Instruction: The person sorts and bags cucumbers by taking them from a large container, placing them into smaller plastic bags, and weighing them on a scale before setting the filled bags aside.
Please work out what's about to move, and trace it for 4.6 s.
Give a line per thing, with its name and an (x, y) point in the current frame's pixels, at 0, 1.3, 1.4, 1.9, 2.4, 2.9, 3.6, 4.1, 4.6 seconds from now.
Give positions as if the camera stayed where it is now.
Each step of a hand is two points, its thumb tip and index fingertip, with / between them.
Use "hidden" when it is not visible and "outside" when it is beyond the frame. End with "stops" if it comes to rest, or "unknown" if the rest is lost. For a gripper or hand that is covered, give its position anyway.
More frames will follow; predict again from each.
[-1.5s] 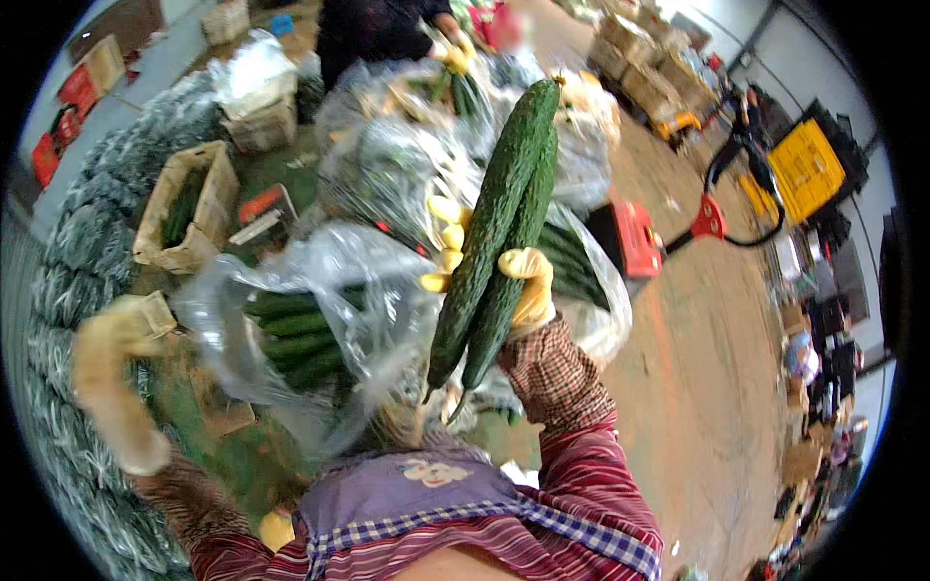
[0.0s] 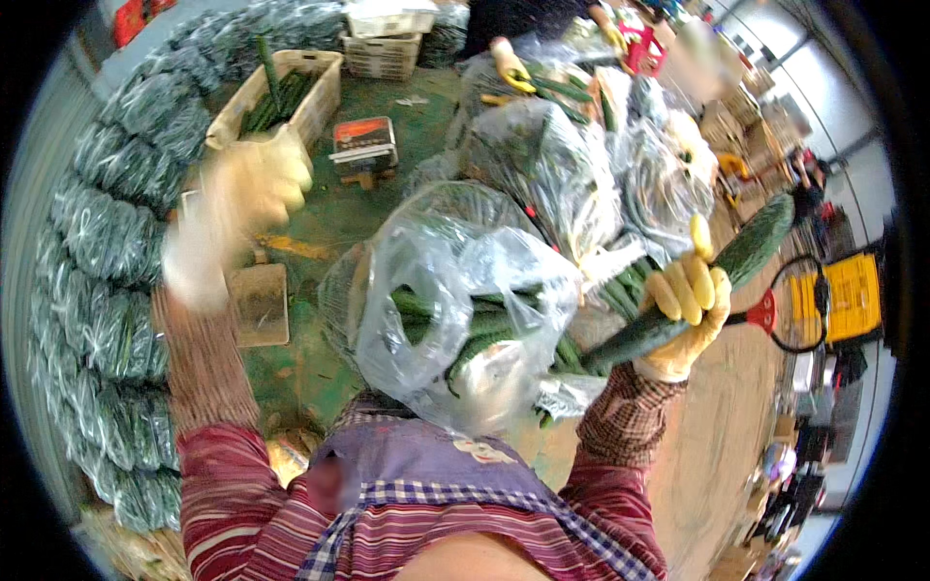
small clear plastic bag: (462, 312) (437, 299) (426, 301) (471, 309) (489, 318) (468, 293) (412, 280) (389, 297) (370, 312)
handful of cucumbers: hidden (550, 355) (548, 355) (674, 333) (664, 368) (457, 292) hidden hidden hidden
left hand: (307, 168)/(302, 164) (258, 261)/(230, 229) (228, 277)/(204, 253) (275, 257)/(290, 229) (363, 229)/(395, 182) (329, 167)/(389, 142) (281, 100)/(291, 59) unknown
right hand: (721, 275)/(699, 218) (539, 353)/(554, 322) (537, 351)/(555, 319) (698, 342)/(703, 312) (724, 408)/(737, 342) (534, 328)/(547, 306) (584, 338)/(582, 331) (528, 319)/(530, 311) (527, 325)/(532, 307)

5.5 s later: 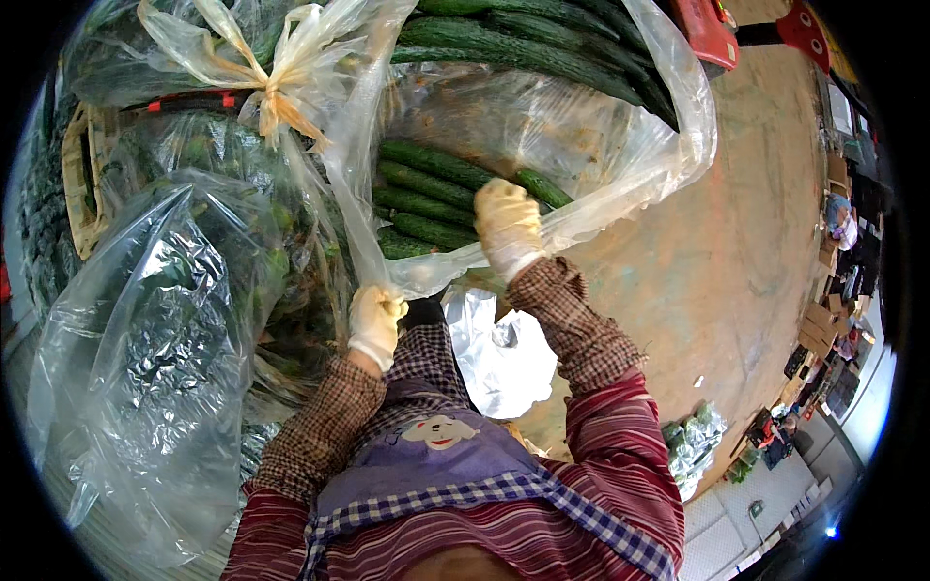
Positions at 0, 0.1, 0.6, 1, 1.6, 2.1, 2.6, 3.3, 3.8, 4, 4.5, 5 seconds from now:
large open plastic sack of cucumbers: (523, 123) (516, 124) (517, 113) (515, 98) (510, 91) (509, 86) (538, 76) stops
pair of cucumbers: (443, 174) (443, 174) (465, 186) (467, 189) (429, 159) (583, 160) (637, 315) (274, 326) (342, 246) (335, 201) (331, 173) (335, 180)
thick cucumber: hidden hidden hidden hidden hidden (607, 92) (354, 176) (373, 140) (344, 249) (340, 253) (321, 231) (328, 223)
dark green cucumber: hidden hidden hidden hidden hidden hidden hidden hidden hidden (532, 49) (467, 101) (453, 137)
left hand: (393, 286)/(389, 292) (388, 296)/(384, 301) (382, 309)/(383, 313) (382, 307)/(380, 309) (384, 303)/(384, 301) (363, 269)/(361, 265) (507, 361)/(507, 215) (377, 388)/(372, 266) (370, 316)/(410, 232) (350, 291)/(409, 207) (315, 263)/(375, 177) (320, 242)/(367, 168)
right hand: (487, 213)/(499, 196) (453, 196)/(451, 167) (396, 178)/(392, 144) (395, 183)/(394, 149) (418, 141)/(439, 93) (718, 121)/(737, 107) (745, 246)/(737, 177) (379, 159)/(382, 109) (382, 240)/(392, 181) (555, 71)/(576, 54) (505, 161)/(521, 128) (502, 189)/(487, 173)

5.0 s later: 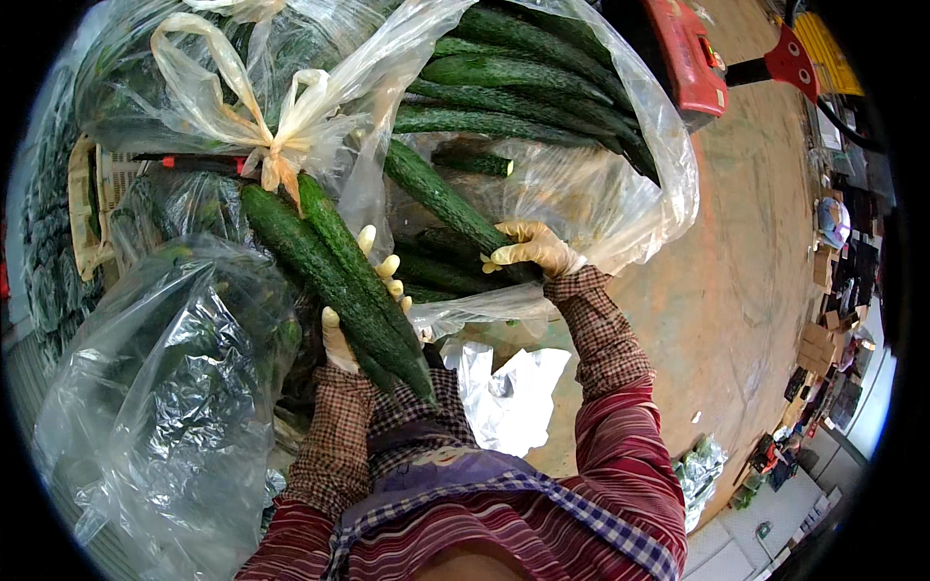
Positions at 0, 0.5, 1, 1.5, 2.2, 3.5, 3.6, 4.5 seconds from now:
large open plastic sack of cucumbers: (530, 160) (530, 160) (530, 160) (530, 160) (521, 170) (580, 184) (578, 179) (530, 185)
pair of cucumbers: (353, 276) (366, 280) (361, 278) (375, 279) (367, 347) (326, 378) (327, 379) (341, 364)
thick cucumber: (337, 290) (349, 305) (343, 319) (357, 320) (341, 372) (288, 425) (289, 423) (307, 410)
dark green cucumber: (453, 208) (450, 191) (429, 198) (462, 211) (462, 211) hidden hidden hidden
left hand: (332, 313)/(373, 239) (361, 339)/(395, 257) (339, 344)/(400, 268) (369, 365)/(423, 284) (359, 440)/(406, 354) (317, 492)/(386, 404) (320, 491)/(389, 404) (331, 397)/(382, 390)
right hand: (499, 256)/(485, 239) (472, 248)/(475, 233) (457, 239)/(481, 219) (494, 184)/(508, 152) (488, 321)/(495, 305) (547, 332)/(543, 342) (535, 335)/(534, 347) (476, 331)/(473, 315)

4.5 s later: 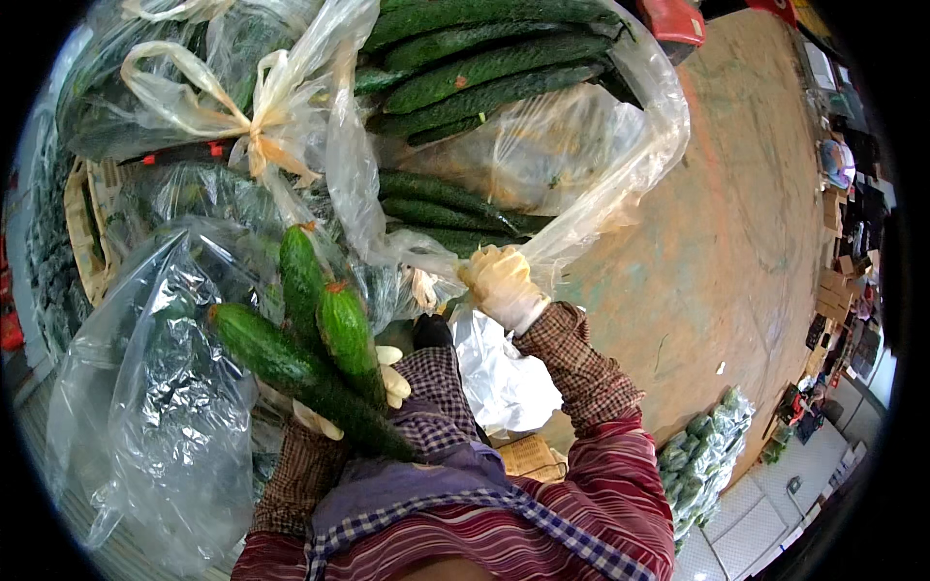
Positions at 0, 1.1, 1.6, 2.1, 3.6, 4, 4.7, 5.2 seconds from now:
pair of cucumbers: (334, 327) (359, 337) (377, 313) (461, 429) hidden (257, 494) (182, 489) (134, 451)
thick cucumber: (308, 381) (326, 402) (363, 349) (457, 416) hidden hidden (184, 494) (140, 459)
large bumpy cucumber: (494, 73) (558, 218) (542, 282) (496, 426) hidden hidden (186, 477) (134, 436)
curved cucumber: (494, 99) (494, 99) (494, 99) (494, 99) (489, 106) (492, 178) (178, 489) (104, 433)
left hand: (328, 362)/(378, 349) (358, 463)/(420, 369) (391, 416)/(416, 332) (459, 450)/(439, 385) (250, 467)/(282, 420) (245, 493)/(279, 463) (183, 503)/(180, 466) (134, 468)/(132, 430)
right hand: (474, 284)/(468, 268) (672, 209)/(643, 141) (546, 258)/(514, 245) (486, 443)/(490, 400) (516, 104)/(516, 94) (502, 195)/(508, 169) (171, 487)/(169, 477) (95, 429)/(103, 431)

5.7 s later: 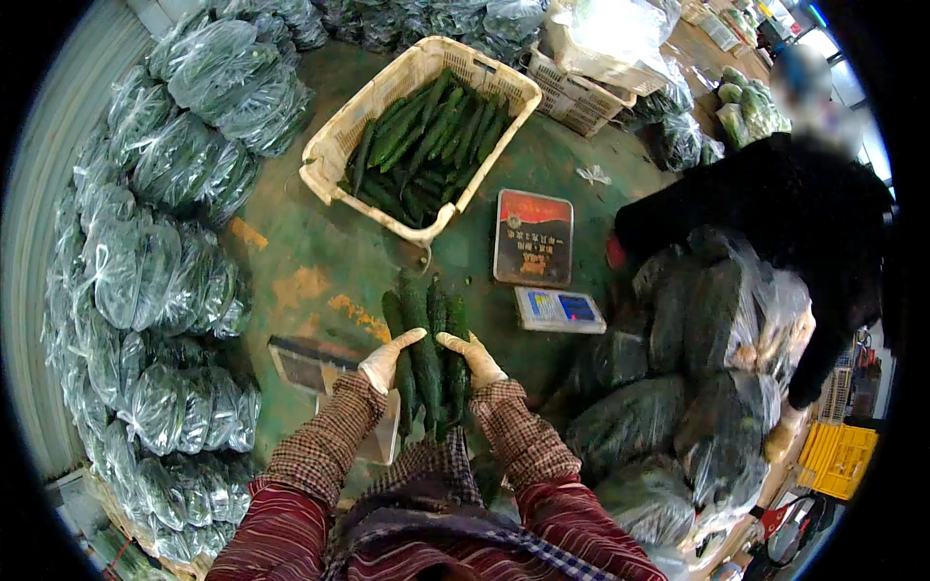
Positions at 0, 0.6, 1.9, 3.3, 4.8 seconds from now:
large open plastic sack of cucumbers: hidden hidden (683, 552) (687, 545) outside
left hand: (421, 332)/(429, 335) (382, 262)/(372, 241) outside (612, 564)/(604, 560) unknown
right hand: (446, 334)/(444, 326) (448, 332)/(442, 322) (651, 568)/(653, 561) (692, 572)/(702, 557) (707, 576)/(704, 569)

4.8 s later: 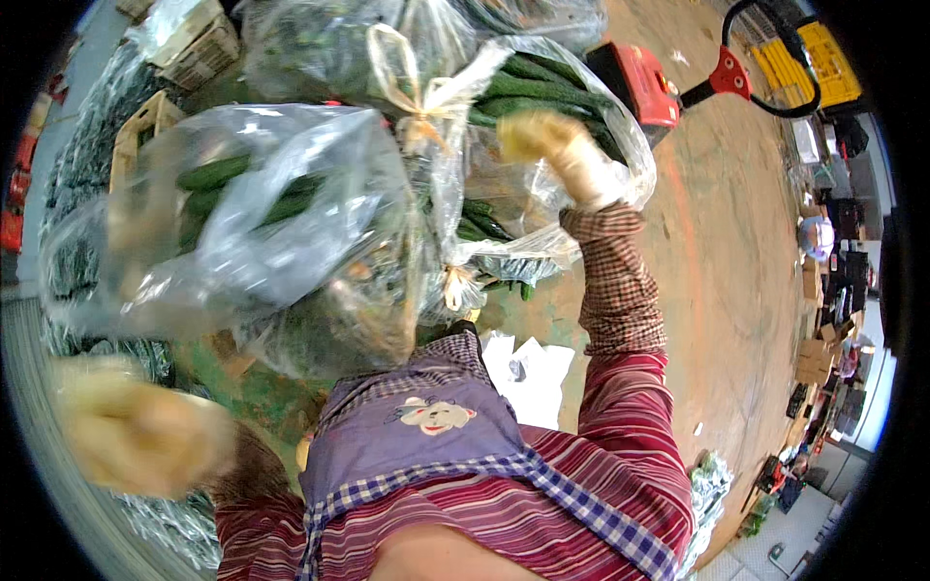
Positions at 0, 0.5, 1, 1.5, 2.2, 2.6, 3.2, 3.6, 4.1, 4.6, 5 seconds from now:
small clear plastic bag: (247, 218) (247, 218) (247, 218) (247, 218) (247, 218) (228, 219) (242, 195) (235, 207) (238, 247) (230, 196) (212, 224)
large open plastic sack of cucumbers: (538, 167) (522, 178) (532, 158) (531, 149) (545, 145) stops
handful of cucumbers: (482, 222) (482, 222) (469, 210) (463, 178) (616, 95) hidden (251, 184) (251, 184) hidden hidden hidden
handful of cucumbers: hidden hidden hidden hidden hidden hidden hidden (545, 93) (537, 89) hidden (165, 232)
left hand: (177, 335)/(149, 285) (436, 253)/(429, 253) (435, 259)/(439, 232) (462, 251)/(465, 228) (287, 288)/(224, 208) (70, 256)/(77, 235) (18, 281)/(22, 249) (37, 309)/(36, 272) (39, 350)/(39, 321) (27, 241)/(46, 181) (42, 306)/(43, 304)
right hand: (520, 130)/(508, 132) (488, 285)/(487, 280) (492, 230)/(498, 179) (468, 211)/(492, 160) (678, 98)/(645, 36) unknown

